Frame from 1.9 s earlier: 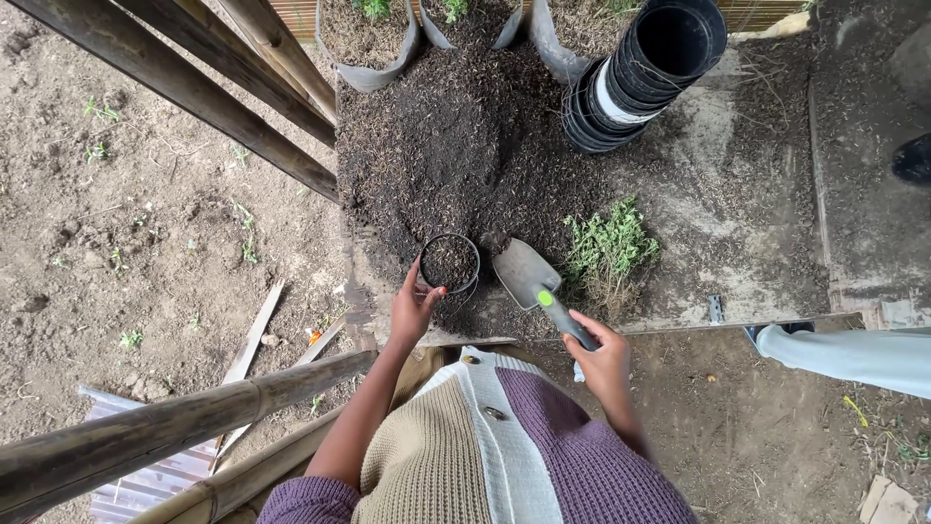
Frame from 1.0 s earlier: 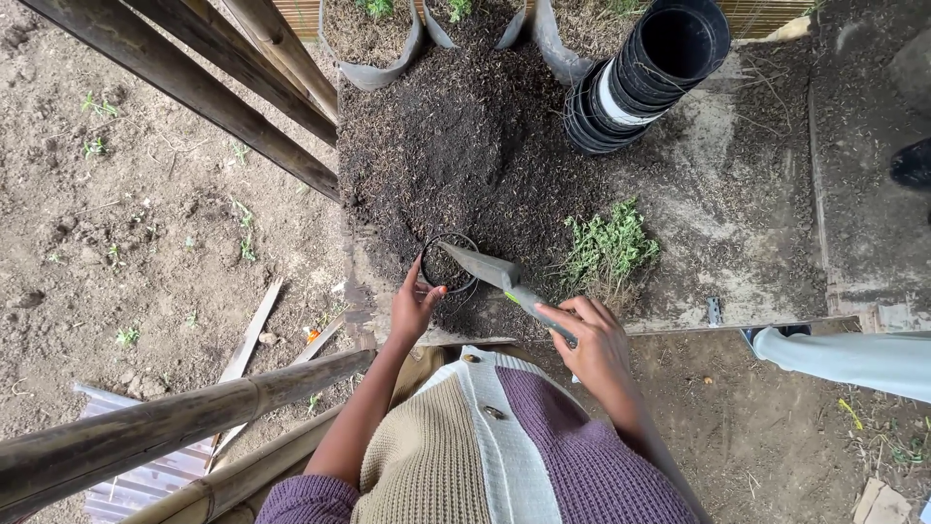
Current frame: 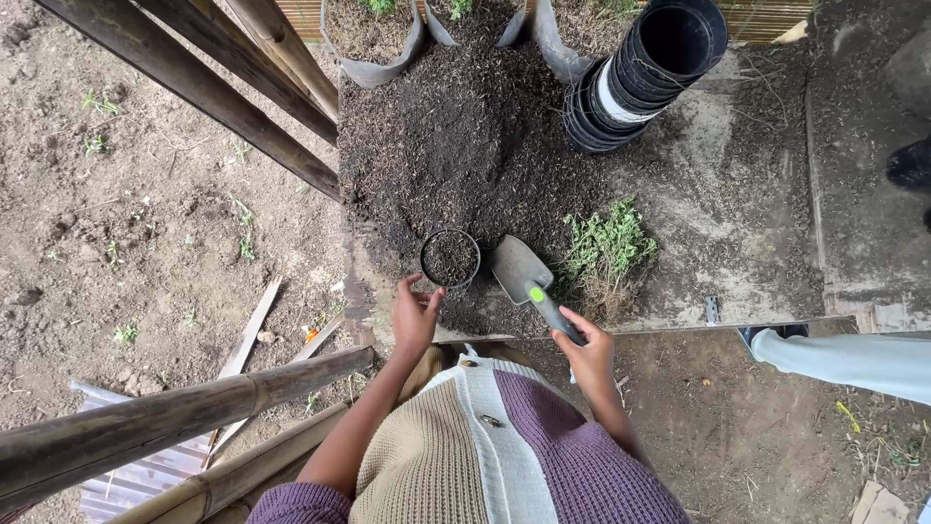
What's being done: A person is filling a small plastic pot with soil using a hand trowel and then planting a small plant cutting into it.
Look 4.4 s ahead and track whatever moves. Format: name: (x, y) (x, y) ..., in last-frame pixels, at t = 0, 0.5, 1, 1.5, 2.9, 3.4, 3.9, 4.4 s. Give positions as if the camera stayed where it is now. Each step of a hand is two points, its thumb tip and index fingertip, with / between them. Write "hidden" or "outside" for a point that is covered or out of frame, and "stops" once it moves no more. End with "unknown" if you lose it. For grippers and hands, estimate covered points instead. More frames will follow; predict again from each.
gray hand trowel with green accents: (535, 290) (540, 290) (519, 301) (550, 304) (555, 308) (529, 290) (521, 297) (504, 298)
left hand: (443, 292)/(423, 278) (431, 280)/(420, 253) (430, 280)/(421, 252) (427, 271)/(431, 242) (427, 278)/(422, 253) (413, 279)/(395, 251) (429, 281)/(422, 270) (423, 274)/(419, 263)
right hand: (550, 338)/(558, 312) (557, 342)/(567, 314) (558, 347)/(550, 321) (568, 352)/(571, 326) (578, 358)/(584, 332) (550, 336)/(556, 310) (555, 341)/(553, 317) (545, 343)/(533, 319)

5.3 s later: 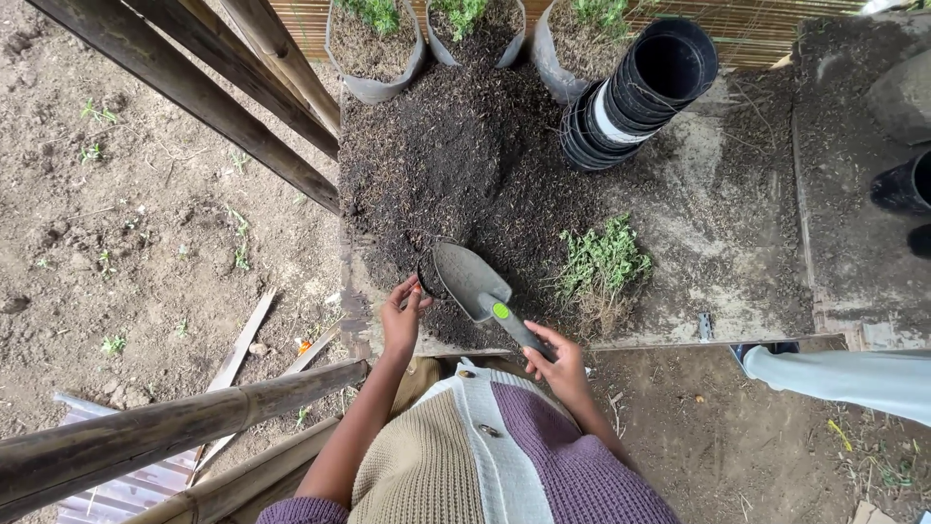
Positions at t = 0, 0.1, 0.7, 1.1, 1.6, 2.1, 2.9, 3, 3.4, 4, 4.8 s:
gray hand trowel with green accents: (496, 306) (504, 304) (548, 327) (528, 305) (510, 315) (495, 308) (516, 294) (511, 301) (524, 311) (513, 313) (509, 315)
right hand: (528, 354)/(529, 327) (534, 357)/(537, 328) (569, 376)/(579, 346) (549, 351)/(555, 327) (545, 362)/(540, 336) (527, 356)/(529, 325) (542, 349)/(548, 320) (537, 352)/(543, 322) (551, 364)/(554, 337) (545, 366)/(546, 337) (543, 360)/(545, 333)

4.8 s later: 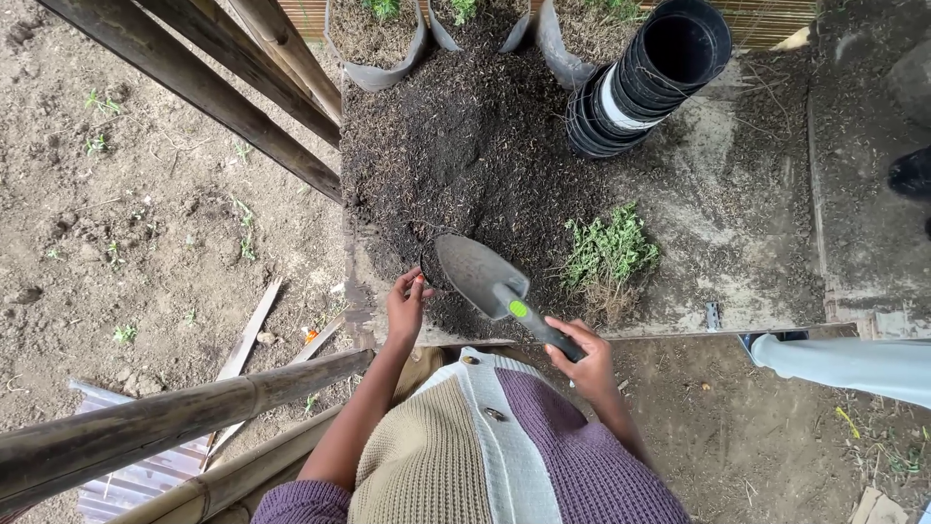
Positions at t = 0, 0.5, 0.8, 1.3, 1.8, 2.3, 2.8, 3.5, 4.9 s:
gray hand trowel with green accents: (514, 304) (535, 298) (554, 260) (537, 256) stops
small green plant cutting: hidden hidden hidden hidden hidden (602, 275) (549, 266) (545, 256) (440, 255)
left hand: (418, 279)/(420, 269) (418, 279)/(419, 269) (416, 283)/(417, 269) (404, 292)/(403, 277) (403, 292)/(402, 276) (409, 283)/(410, 261) (409, 291)/(413, 271) (405, 298)/(409, 277) (431, 252)/(439, 247)
right hand: (548, 350)/(550, 323) (564, 351)/(567, 323) (535, 307)/(559, 278) (608, 279)/(620, 267) (610, 279)/(615, 280) (600, 278)/(600, 278) (564, 276)/(561, 280) (557, 258)/(558, 264) (453, 260)/(452, 255)

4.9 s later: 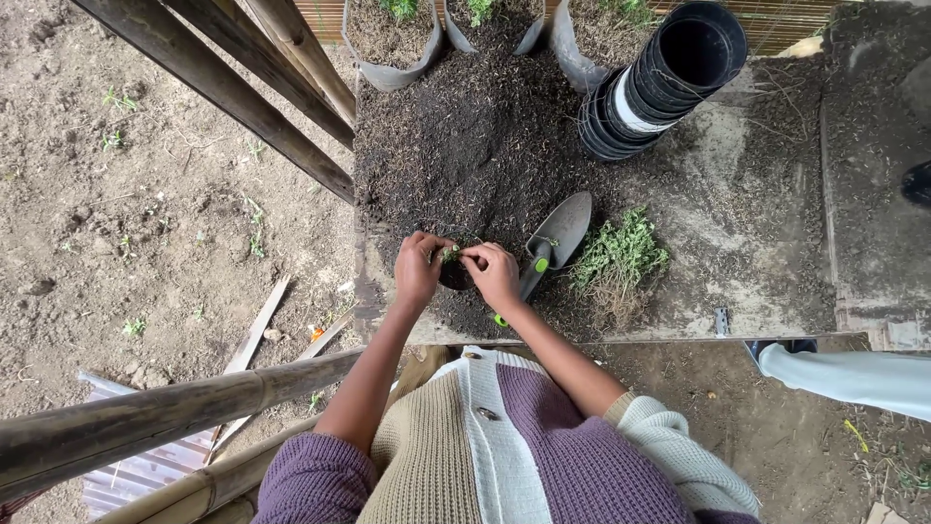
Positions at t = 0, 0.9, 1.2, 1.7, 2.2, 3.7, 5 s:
small green plant cutting: hidden hidden hidden hidden hidden (485, 247) (466, 265)
left hand: (442, 252)/(449, 247) (450, 262)/(448, 256) (452, 261)/(445, 249) (458, 263)/(442, 237) (458, 268)/(436, 237) (456, 288)/(451, 267) (455, 291)/(452, 267)
right hand: (463, 260)/(462, 256) (468, 261)/(469, 259) (465, 260)/(469, 260) (468, 263)/(469, 259) (506, 247)/(508, 243) (476, 257)/(473, 248) (507, 259)/(515, 255)

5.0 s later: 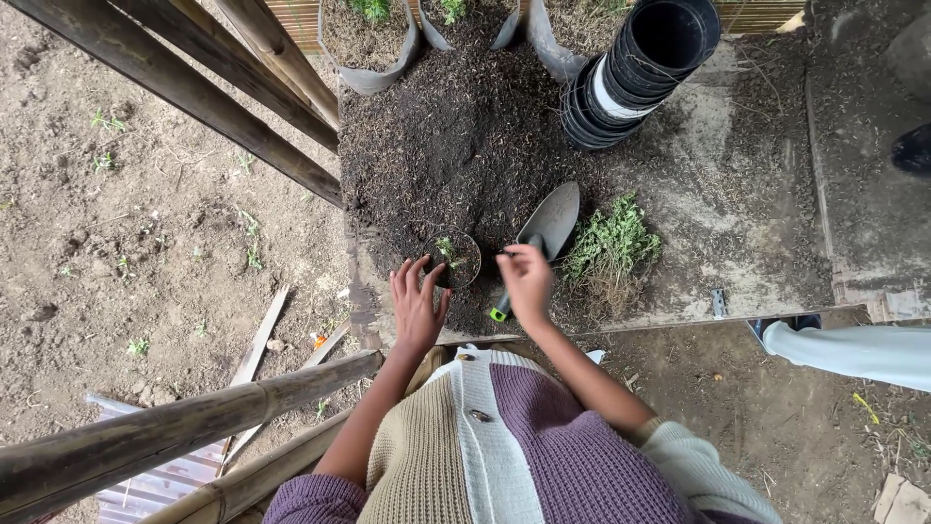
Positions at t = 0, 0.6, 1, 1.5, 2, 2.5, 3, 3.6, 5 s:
small green plant cutting: hidden hidden (564, 247) (473, 246) (467, 252) (462, 259) (458, 267) stops
left hand: (448, 290)/(443, 267) (445, 288)/(441, 265) (449, 287)/(444, 265) (451, 273)/(445, 264) (453, 289)/(433, 255) stops
right hand: (497, 255)/(505, 250) (563, 256)/(558, 266) (540, 259)/(545, 250) (466, 252)/(463, 248) (461, 258)/(457, 253) (462, 266)/(456, 255) (503, 250)/(498, 240) (571, 239)/(572, 240) (563, 244)/(562, 242)

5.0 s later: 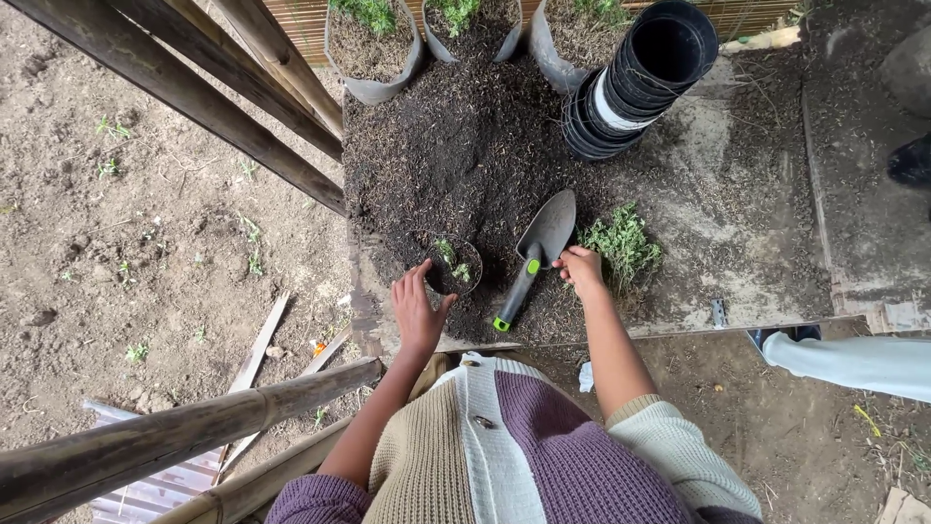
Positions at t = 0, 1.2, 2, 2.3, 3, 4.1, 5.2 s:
small green plant cutting: (557, 265) (457, 257) (449, 263) (459, 247) (452, 257) stops
left hand: (457, 299)/(429, 262) (457, 298)/(428, 262) (457, 299)/(428, 262) (457, 299)/(428, 261) (456, 299)/(428, 261) (450, 281)/(446, 279) (465, 298)/(447, 259)
right hand: (564, 253)/(562, 251) (461, 261)/(460, 257) (455, 266)/(453, 261) (464, 257)/(461, 251) (458, 265)/(458, 263) (462, 265)/(459, 262) (466, 283)/(454, 257)

